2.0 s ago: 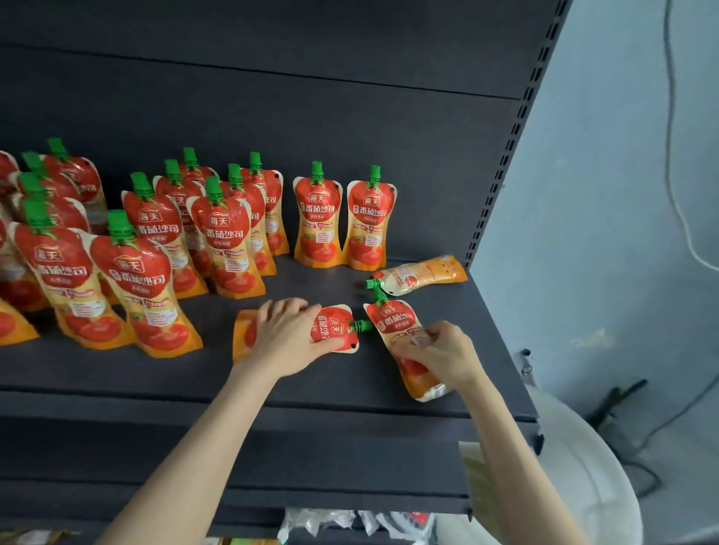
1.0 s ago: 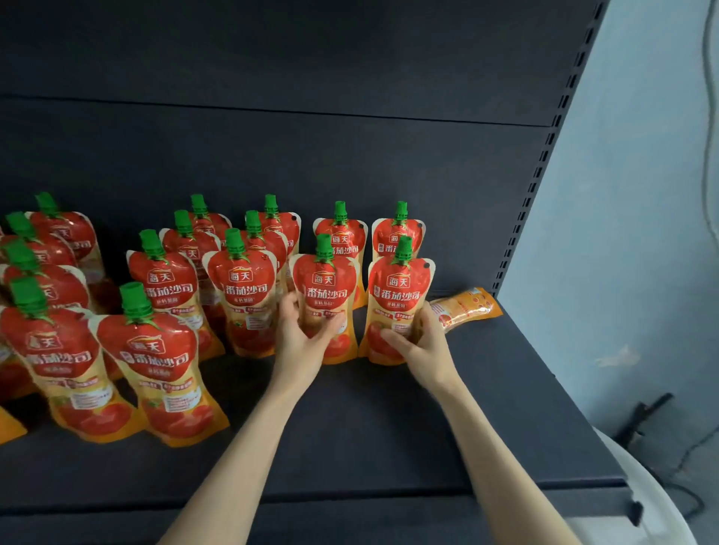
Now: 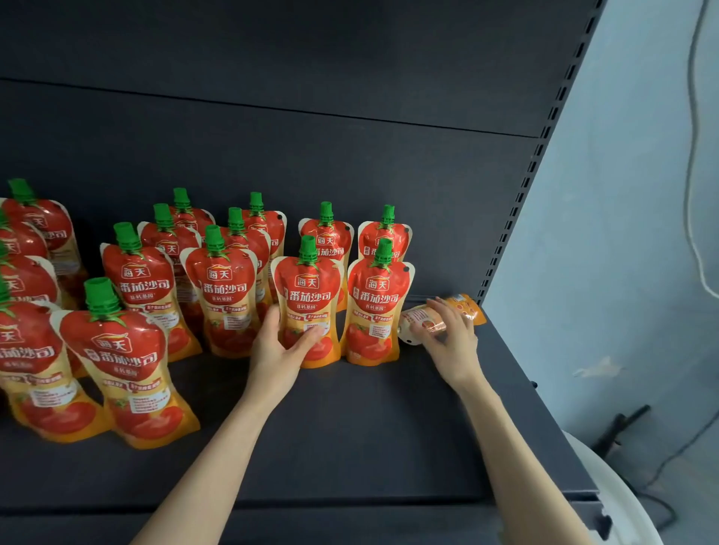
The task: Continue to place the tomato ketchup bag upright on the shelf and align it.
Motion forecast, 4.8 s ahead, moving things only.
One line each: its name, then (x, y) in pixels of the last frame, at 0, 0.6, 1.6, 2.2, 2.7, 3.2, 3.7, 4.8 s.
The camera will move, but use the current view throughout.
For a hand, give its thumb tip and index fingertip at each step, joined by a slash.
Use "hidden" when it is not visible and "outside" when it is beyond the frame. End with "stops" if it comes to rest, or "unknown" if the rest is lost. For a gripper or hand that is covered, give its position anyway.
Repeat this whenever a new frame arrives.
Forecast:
red ketchup pouch with green cap: (308, 307) (307, 310) (328, 347) (314, 355) (312, 358) (305, 350) (309, 346) (314, 346)
red ketchup pouch with green cap: (442, 318) (452, 341) (443, 361) (412, 368) (386, 359) (394, 351) stops
left hand: (324, 326)/(305, 299) (323, 332)/(304, 301) (344, 372)/(330, 338) (331, 378)/(315, 346) (328, 381)/(314, 345) (318, 384)/(301, 348) (320, 378)/(302, 346) (274, 539)/(269, 489)
right hand: (413, 321)/(423, 302) (418, 351)/(437, 331) (415, 346)/(449, 339) (429, 359)/(401, 332) (362, 379)/(393, 352) (371, 378)/(390, 354) (370, 373)/(392, 350) (386, 489)/(389, 455)

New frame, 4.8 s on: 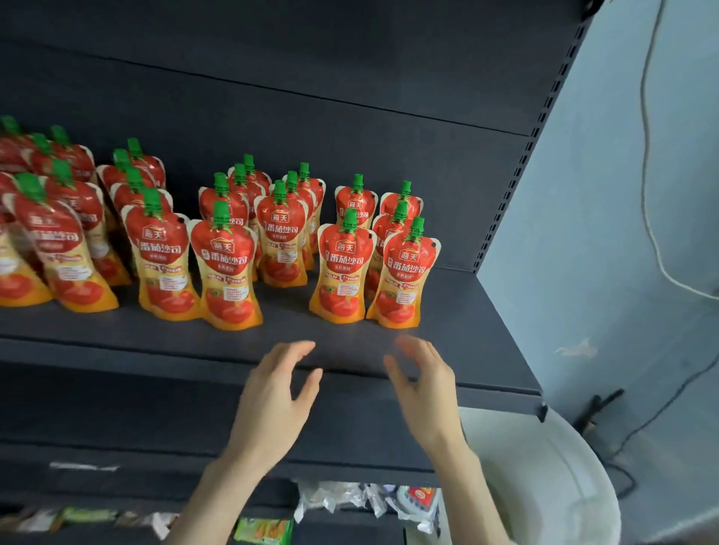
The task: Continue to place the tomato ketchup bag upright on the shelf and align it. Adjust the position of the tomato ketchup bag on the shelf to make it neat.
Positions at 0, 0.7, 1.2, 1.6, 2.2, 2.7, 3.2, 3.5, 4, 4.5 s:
left hand: (317, 374)/(314, 345) outside outside outside outside outside outside outside outside outside
right hand: (388, 358)/(392, 340) outside outside outside outside outside/(4, 123) outside outside/(1, 122) outside outside

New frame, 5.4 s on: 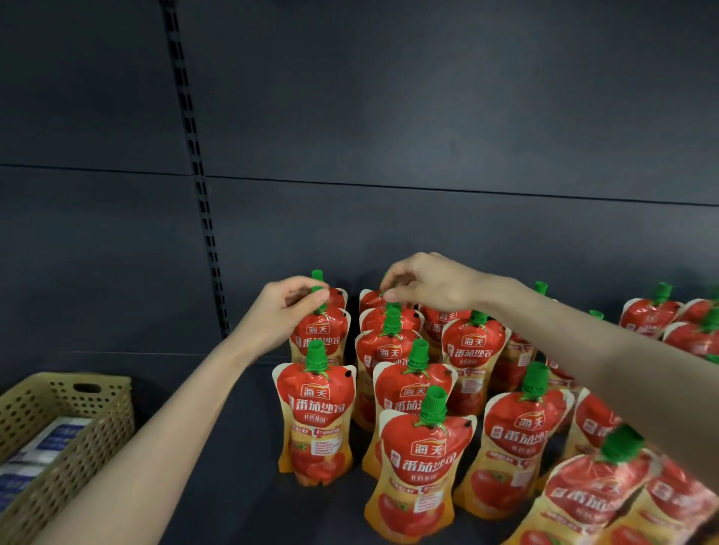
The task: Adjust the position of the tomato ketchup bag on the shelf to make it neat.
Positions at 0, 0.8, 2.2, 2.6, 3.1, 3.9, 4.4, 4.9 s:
red ketchup pouch with green cap: (320, 333) (318, 317) stops
red ketchup pouch with green cap: (316, 418) (317, 404) (314, 353) stops
red ketchup pouch with green cap: (412, 394) (412, 394) (413, 390) (420, 419) (396, 435) (404, 412) stops
red ketchup pouch with green cap: (419, 471) (419, 471) (419, 471) (376, 463) (316, 446) (312, 421) (311, 424) (311, 429)
left hand: (327, 291)/(335, 286) (320, 335)/(337, 338) (374, 396)/(368, 372) (352, 435)/(357, 439) (331, 496)/(296, 446) (315, 465)/(297, 427) (312, 462)/(296, 420) (311, 465)/(292, 423)
right hand: (382, 293)/(379, 290) (381, 320)/(377, 322) (423, 357)/(416, 343) (406, 371)/(398, 346) (368, 446)/(409, 384) (379, 459)/(413, 419) (382, 460)/(415, 415) (382, 463)/(417, 414)

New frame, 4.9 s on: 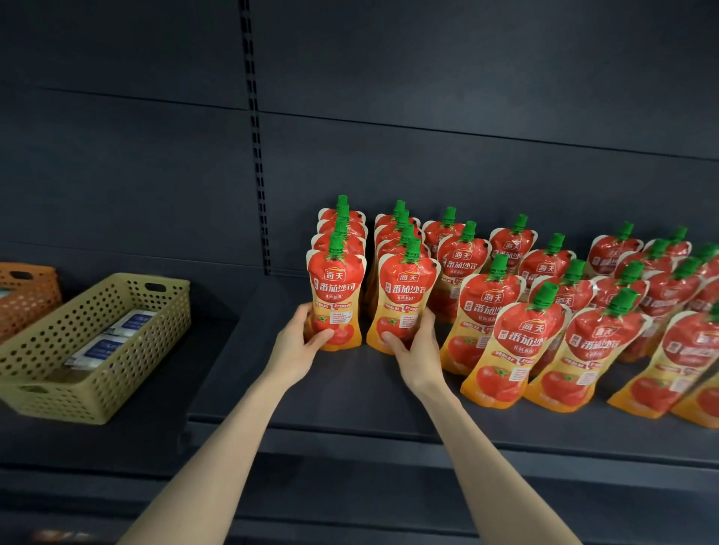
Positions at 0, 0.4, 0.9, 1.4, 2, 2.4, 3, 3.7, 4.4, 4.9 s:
red ketchup pouch with green cap: (404, 301) (408, 285) stops
red ketchup pouch with green cap: (336, 299) (337, 280) stops
red ketchup pouch with green cap: (516, 352) (516, 352) (516, 352) (518, 357) (410, 349) (336, 327) (331, 326) stops
red ketchup pouch with green cap: (586, 356) (586, 356) (586, 356) (579, 357) (472, 348) (402, 333) (406, 332) (406, 331) stops
left hand: (334, 327)/(321, 303) (324, 340)/(314, 322) (507, 388)/(480, 351) (533, 385)/(497, 363) (417, 377)/(403, 358) (339, 351)/(329, 339) (336, 356)/(320, 329) (336, 358)/(318, 328) (335, 357)/(316, 327) (323, 378)/(312, 347)
right hand: (385, 331)/(413, 304) (402, 343)/(424, 316) (573, 397)/(584, 383) (573, 378)/(579, 361) (468, 372)/(468, 350) (395, 350)/(400, 332) (395, 362)/(411, 342) (396, 361)/(412, 339) (394, 362)/(412, 339) (420, 376)/(436, 350)

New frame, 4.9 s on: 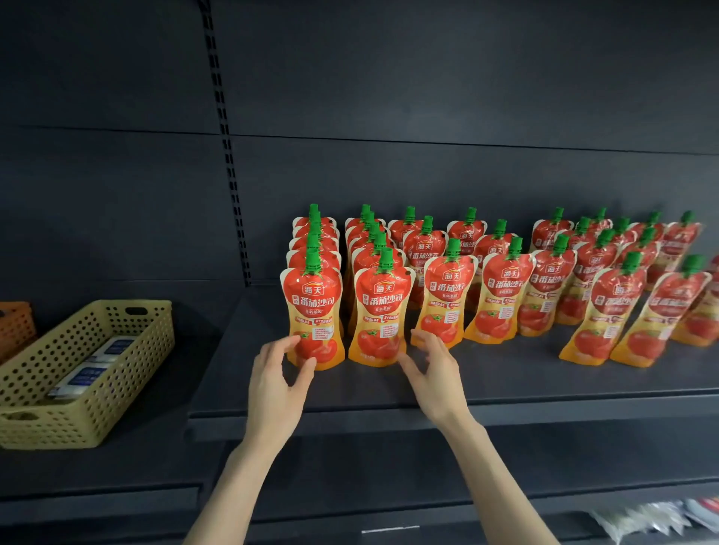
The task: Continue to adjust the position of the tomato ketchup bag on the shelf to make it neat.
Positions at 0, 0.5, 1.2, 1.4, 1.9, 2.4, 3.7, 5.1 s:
red ketchup pouch with green cap: (406, 233) (406, 233) (408, 232) (412, 230) (426, 233) (423, 231) (432, 225) (432, 225)
red ketchup pouch with green cap: (493, 249) (493, 249) (493, 249) (493, 249) (493, 249) (493, 249) (473, 250) (474, 250)
left hand: (314, 360)/(301, 335) (425, 209)/(426, 204) (422, 215)/(415, 212) (424, 214)/(424, 217) (437, 214)/(436, 218) (433, 214)/(434, 218) (439, 227)/(436, 228) (448, 220)/(442, 220)
right hand: (399, 350)/(411, 327) (489, 220)/(483, 216) (460, 218)/(455, 212) (458, 218)/(458, 220) (462, 218)/(461, 221) (460, 216)/(456, 220) (466, 229)/(462, 228) (474, 223)/(465, 209)

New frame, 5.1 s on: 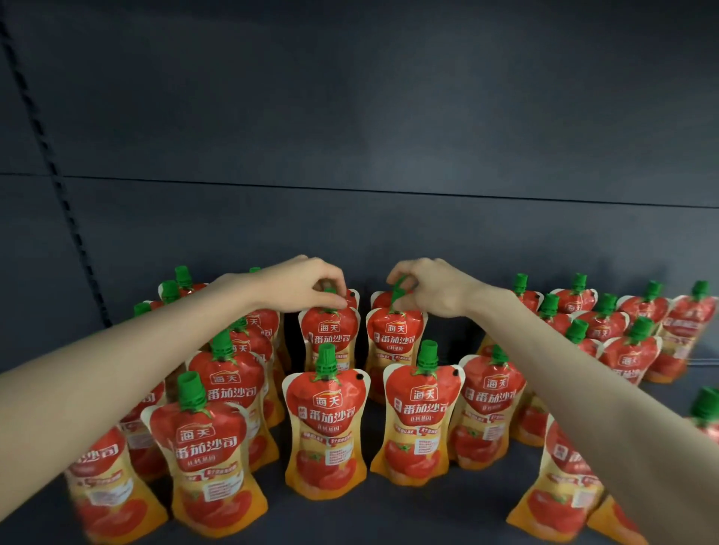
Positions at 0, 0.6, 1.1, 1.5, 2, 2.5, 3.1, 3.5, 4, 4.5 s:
red ketchup pouch with green cap: (326, 429) (326, 431) (334, 429) (329, 414) (330, 400) (328, 382) (328, 378) (327, 379) (326, 381) (324, 394)
red ketchup pouch with green cap: (418, 420) (416, 419) (412, 422) (409, 412) (402, 393) (398, 377) (399, 373) (398, 374) (398, 377) (401, 393)
left hand: (348, 301)/(346, 297) (348, 393)/(353, 346) (360, 388)/(309, 325) (354, 431)/(298, 401) (348, 432)/(298, 403) (342, 408)/(299, 383) (341, 407)/(300, 383) (341, 406)/(298, 383) (341, 410)/(297, 382) (361, 484)/(355, 460)
right hand: (390, 302)/(384, 280) (409, 386)/(400, 343) (406, 392)/(425, 335) (394, 438)/(425, 404) (389, 416)/(413, 388) (386, 401)/(416, 372) (389, 402)/(419, 369) (389, 404)/(417, 371) (391, 406)/(420, 374) (423, 460)/(429, 433)

